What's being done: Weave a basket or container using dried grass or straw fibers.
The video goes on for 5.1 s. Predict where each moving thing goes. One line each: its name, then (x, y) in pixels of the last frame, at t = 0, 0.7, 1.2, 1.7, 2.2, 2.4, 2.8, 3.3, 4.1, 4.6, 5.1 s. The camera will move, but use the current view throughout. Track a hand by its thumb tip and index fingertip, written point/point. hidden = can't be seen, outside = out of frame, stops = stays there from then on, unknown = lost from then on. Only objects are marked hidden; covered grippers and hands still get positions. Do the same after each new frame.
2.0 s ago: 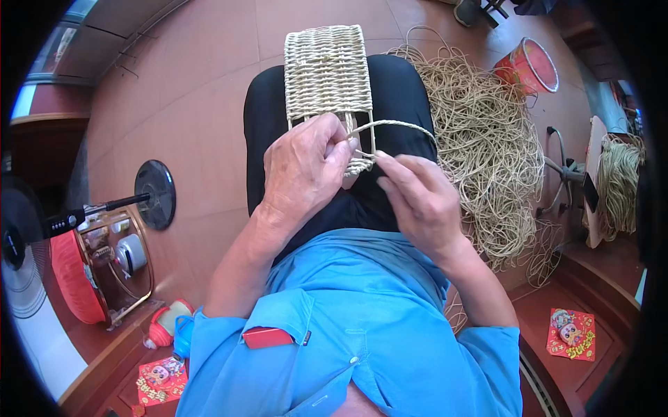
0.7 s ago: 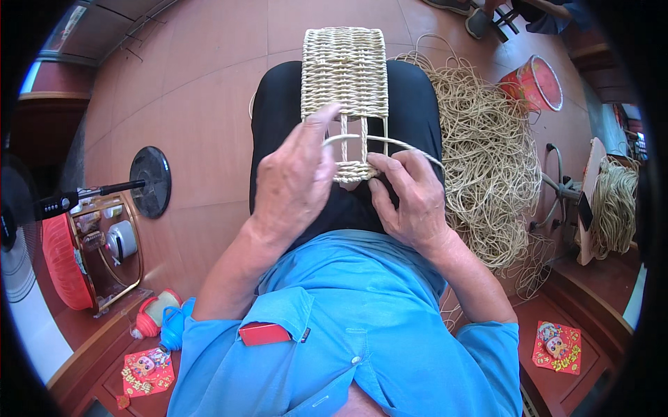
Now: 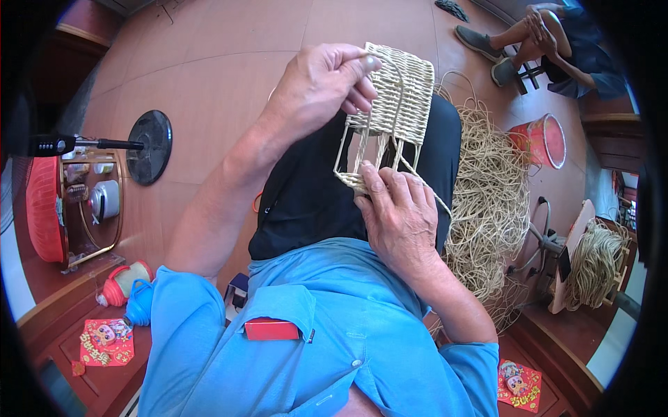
woven straw basket: (388, 111) (386, 114) (387, 114) (370, 112) (364, 111) (366, 109) (362, 109) (374, 112) (380, 111) (388, 107) (393, 103)
long straw cord: (397, 71) (398, 81) (302, 163) (237, 164) (294, 162) (291, 119) (230, 151) (332, 159) (245, 149) (274, 220) (293, 206)
left hand: (371, 61)/(379, 62) (352, 159)/(346, 97) (260, 167)/(270, 148) (154, 148)/(165, 147) (264, 155)/(271, 140) (306, 164)/(301, 165) (119, 153)/(115, 159) (314, 160)/(315, 154) (299, 186)/(303, 169) (339, 209)/(342, 199) (387, 184)/(393, 162)
right hand: (363, 202)/(368, 164) (361, 200)/(365, 171) (357, 192)/(360, 169) (327, 173)/(343, 182) (324, 174)/(340, 182) (326, 173)/(341, 182) (322, 174)/(339, 181) (330, 176)/(345, 182) (335, 172)/(346, 164) (336, 173)/(338, 158) (345, 160)/(325, 143)

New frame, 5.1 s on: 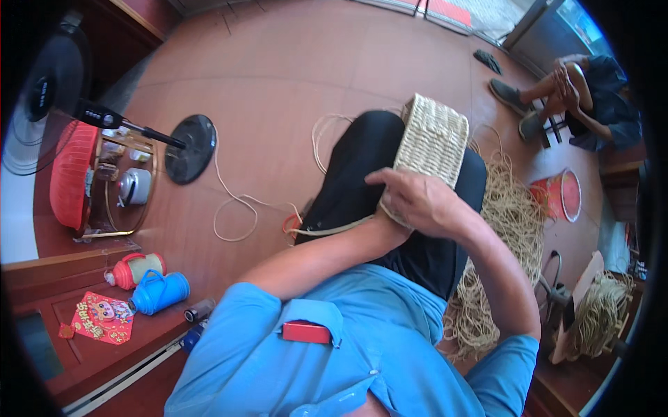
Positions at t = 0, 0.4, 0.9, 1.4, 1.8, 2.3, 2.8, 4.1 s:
long straw cord: (328, 230) (273, 204) (351, 173) (361, 215) (336, 214) (311, 202) (364, 232) (382, 251)
left hand: (415, 223)/(423, 204) (382, 187)/(386, 181) (303, 149)/(308, 153) (252, 127)/(252, 129) (228, 126)/(227, 129) (234, 128)/(228, 125) (362, 206)/(368, 196) (355, 219)/(355, 211)
right hand: (387, 194)/(371, 177) (398, 177)/(387, 170) (556, 207)/(558, 200) (581, 342)/(582, 340) (521, 249)/(525, 241) (375, 201)/(389, 204) (381, 200)/(391, 195) (394, 217)/(380, 200)

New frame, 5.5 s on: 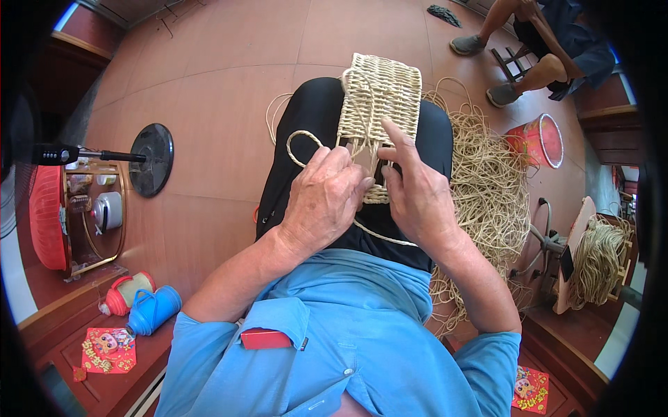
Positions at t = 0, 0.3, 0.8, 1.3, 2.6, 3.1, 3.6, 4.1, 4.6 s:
woven straw basket: (379, 117) (378, 115) (371, 119) (364, 118) (364, 113) (369, 115) (373, 118) (374, 121) (369, 116)
long straw cord: (367, 109) (367, 98) (414, 170) (421, 143) (395, 163) (411, 189) (452, 208) (468, 238) (431, 149)
left hand: (366, 182)/(361, 178) (368, 190)/(358, 182) (371, 201)/(380, 174) (374, 203)/(393, 185) (375, 201)/(388, 181) (384, 203)/(392, 184) (413, 196)/(411, 193) (412, 195)/(410, 193) (385, 180)/(371, 177)
right hand: (391, 169)/(389, 121) (380, 170)/(384, 111) (428, 183)/(432, 169) (443, 108)/(447, 106) (390, 194)/(413, 149) (426, 191)/(427, 171) (482, 214)/(490, 204) (529, 283)/(533, 284) (406, 196)/(409, 176)

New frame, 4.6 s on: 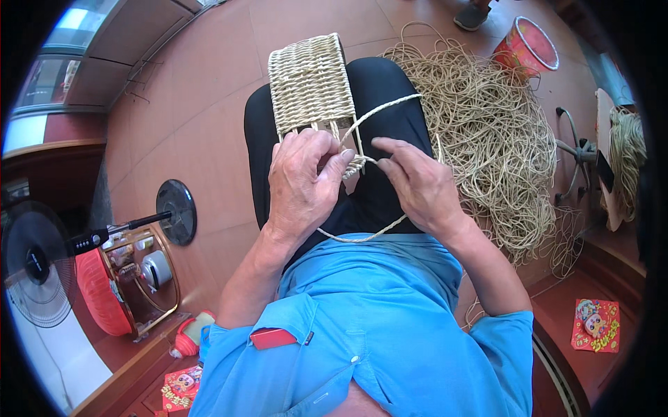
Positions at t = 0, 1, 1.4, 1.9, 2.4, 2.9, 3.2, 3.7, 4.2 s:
long straw cord: (388, 104) (393, 126) (403, 121) (388, 122) (384, 118) (386, 116) (397, 131) (384, 129) (453, 154)
left hand: (349, 156)/(334, 160) (355, 149)/(340, 150) (356, 148)/(343, 148) (352, 145)/(344, 145) (333, 166)/(333, 163) (366, 182)/(369, 157) (376, 196)/(372, 188) (378, 187)/(379, 167) (378, 152)/(372, 151)
right hand: (384, 162)/(378, 141) (414, 173)/(412, 155) (493, 155)/(491, 147) (387, 163)/(361, 146) (385, 169)/(363, 154) (384, 166)/(363, 155) (374, 170)/(364, 156) (400, 138)/(405, 127) (489, 165)/(498, 159)

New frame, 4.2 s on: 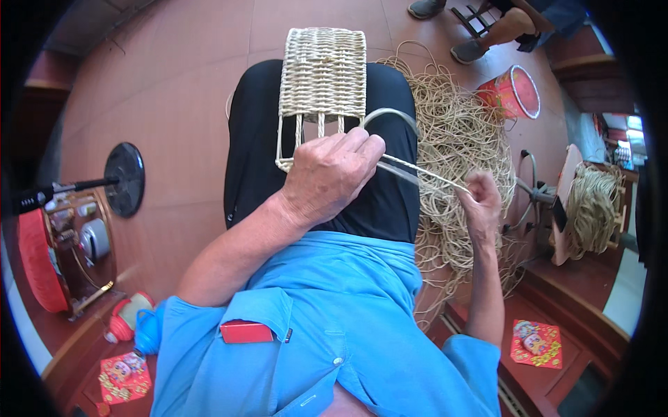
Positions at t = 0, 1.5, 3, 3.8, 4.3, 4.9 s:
long straw cord: (426, 172) (440, 191) (387, 127) (383, 132) (292, 127) (323, 66)
left hand: (372, 156)/(367, 154) (347, 146)/(331, 149) (353, 133)/(335, 131) (352, 142)/(353, 85) (261, 133)/(269, 106) (289, 82)/(291, 72)
right hand: (459, 188)/(468, 185) (529, 253)/(530, 254) (367, 174)/(360, 146) (356, 172)/(353, 160) (331, 179)/(317, 150) (305, 190)/(306, 151)

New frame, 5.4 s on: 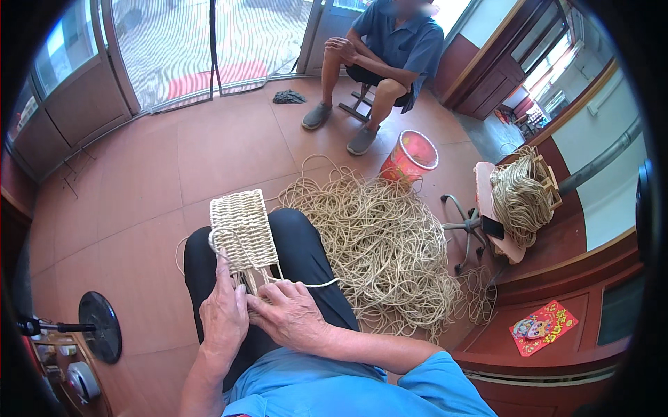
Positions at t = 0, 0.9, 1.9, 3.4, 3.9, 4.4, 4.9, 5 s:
long straw cord: (230, 240) (210, 293) (225, 294) (198, 319) (220, 343) (231, 334) (241, 321) (239, 312)
left hand: (239, 291)/(219, 251) (178, 297)/(180, 285) (205, 301)/(204, 300) (230, 318)/(226, 305) (271, 321)/(268, 312) (287, 312)/(282, 299) (227, 305)/(226, 296) (236, 310)/(229, 297)
right hand: (254, 320)/(247, 296) (240, 312)/(245, 303) (236, 305)/(246, 304) (236, 304)/(243, 302) (234, 300)/(222, 281) (240, 294)/(217, 288) (246, 297)/(229, 292) (248, 297)/(231, 290)

